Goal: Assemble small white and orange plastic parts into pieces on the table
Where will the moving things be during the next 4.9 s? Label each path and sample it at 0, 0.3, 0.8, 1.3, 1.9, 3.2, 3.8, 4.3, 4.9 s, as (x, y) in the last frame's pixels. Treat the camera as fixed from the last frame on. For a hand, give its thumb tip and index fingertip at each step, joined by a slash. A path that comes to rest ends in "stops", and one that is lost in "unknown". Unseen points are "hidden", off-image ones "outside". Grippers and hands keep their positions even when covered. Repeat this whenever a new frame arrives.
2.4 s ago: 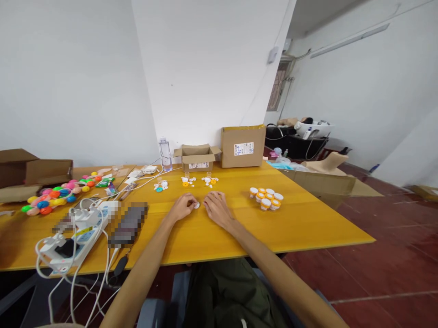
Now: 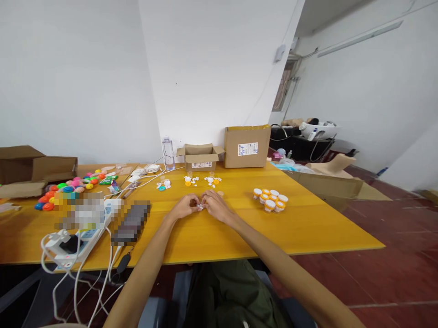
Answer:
left hand: (202, 208)/(199, 208) (203, 209)/(199, 207) (201, 208)/(199, 208) (200, 208)/(200, 208) (199, 207)/(198, 206) (204, 203)/(204, 206) (199, 201)/(199, 203) (196, 202)/(197, 206) (196, 203)/(197, 206)

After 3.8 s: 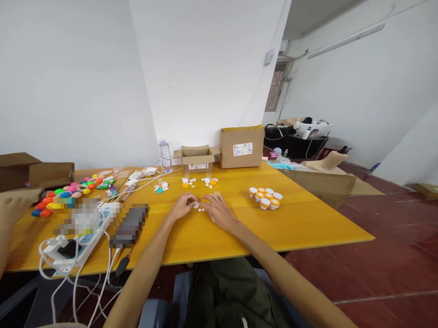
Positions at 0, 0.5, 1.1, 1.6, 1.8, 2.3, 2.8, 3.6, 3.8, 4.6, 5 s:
right hand: (206, 209)/(196, 206) (200, 212)/(195, 207) (200, 204)/(199, 207) (199, 206)/(198, 208) (200, 205)/(198, 208) (201, 202)/(200, 206) (200, 201)/(200, 204) (197, 200)/(198, 203) (195, 207)/(195, 207) stops

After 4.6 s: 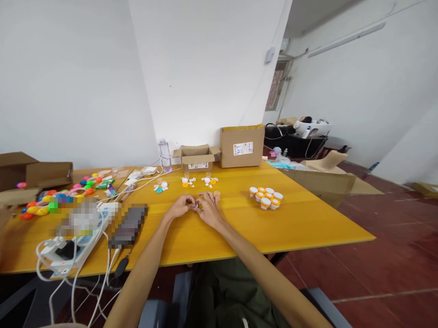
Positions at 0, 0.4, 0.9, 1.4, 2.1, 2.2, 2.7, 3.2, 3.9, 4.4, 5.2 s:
right hand: (193, 208)/(193, 208) (193, 208)/(193, 208) (194, 208)/(192, 207) (206, 203)/(202, 200) (206, 203)/(201, 203) (206, 203)/(201, 205) (206, 204)/(201, 205) (206, 204)/(201, 205) (207, 203)/(202, 204) (212, 198)/(205, 199) (211, 198)/(206, 195)

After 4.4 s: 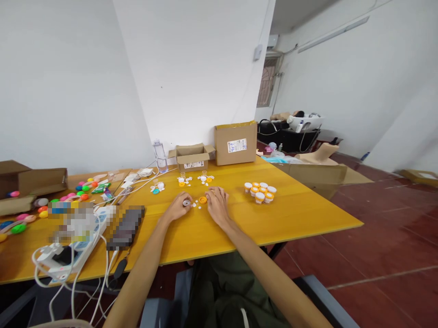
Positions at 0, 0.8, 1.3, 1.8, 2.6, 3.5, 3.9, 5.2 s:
small white plastic mechanism: (186, 202) (190, 204) (192, 207) (197, 204) (212, 201) hidden hidden (223, 180)
orange plastic cap: (203, 200) (204, 200) (203, 200) (203, 200) (206, 200) hidden hidden (223, 175)
left hand: (190, 206)/(192, 204) (196, 209)/(196, 207) (201, 211)/(197, 197) (206, 210)/(202, 196) (216, 209)/(209, 194) (226, 196)/(229, 191) (229, 189)/(232, 184) unknown
right hand: (209, 196)/(202, 197) (207, 196)/(203, 194) (209, 194)/(204, 192) (208, 194)/(204, 193) (214, 186)/(208, 188) (226, 179)/(223, 185) (232, 171)/(225, 177) (222, 180)/(224, 175)

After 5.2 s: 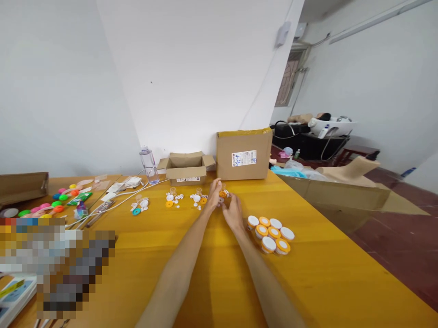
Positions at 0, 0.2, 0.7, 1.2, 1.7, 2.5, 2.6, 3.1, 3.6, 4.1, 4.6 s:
white and orange assembled plastic piece: (253, 222) (253, 222) (253, 222) (253, 222) (253, 222) (230, 233) (219, 234) (198, 235) (197, 241) stops
right hand: (221, 200)/(224, 193) (216, 205)/(222, 194) (218, 197)/(228, 188) (214, 216)/(225, 203) (215, 249)/(219, 231) (230, 228)/(227, 229) (220, 231)/(217, 228) (201, 230)/(202, 224) (197, 238)/(202, 231) (197, 241)/(200, 236) (196, 238)/(203, 234)

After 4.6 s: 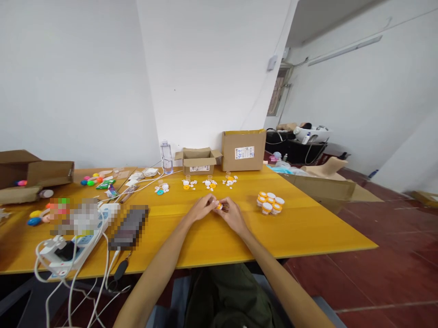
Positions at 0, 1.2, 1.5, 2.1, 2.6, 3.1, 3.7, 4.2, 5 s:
white and orange assembled plastic piece: (218, 206) (214, 211) (214, 211) (213, 212) (214, 209) (215, 208) (216, 204) (213, 206) (204, 199)
left hand: (218, 201)/(216, 206) (213, 207)/(209, 217) (214, 212)/(212, 210) (211, 204)/(208, 215) (214, 207)/(212, 210) (216, 208)/(215, 205) (217, 212)/(214, 202) (218, 214)/(215, 206) (206, 206)/(202, 199)
right hand: (213, 208)/(217, 206) (210, 216)/(213, 213) (210, 213)/(214, 211) (210, 215)/(213, 212) (210, 214)/(213, 211) (210, 212)/(215, 208) (213, 207)/(214, 203) (212, 209)/(211, 200) (218, 191)/(230, 181)

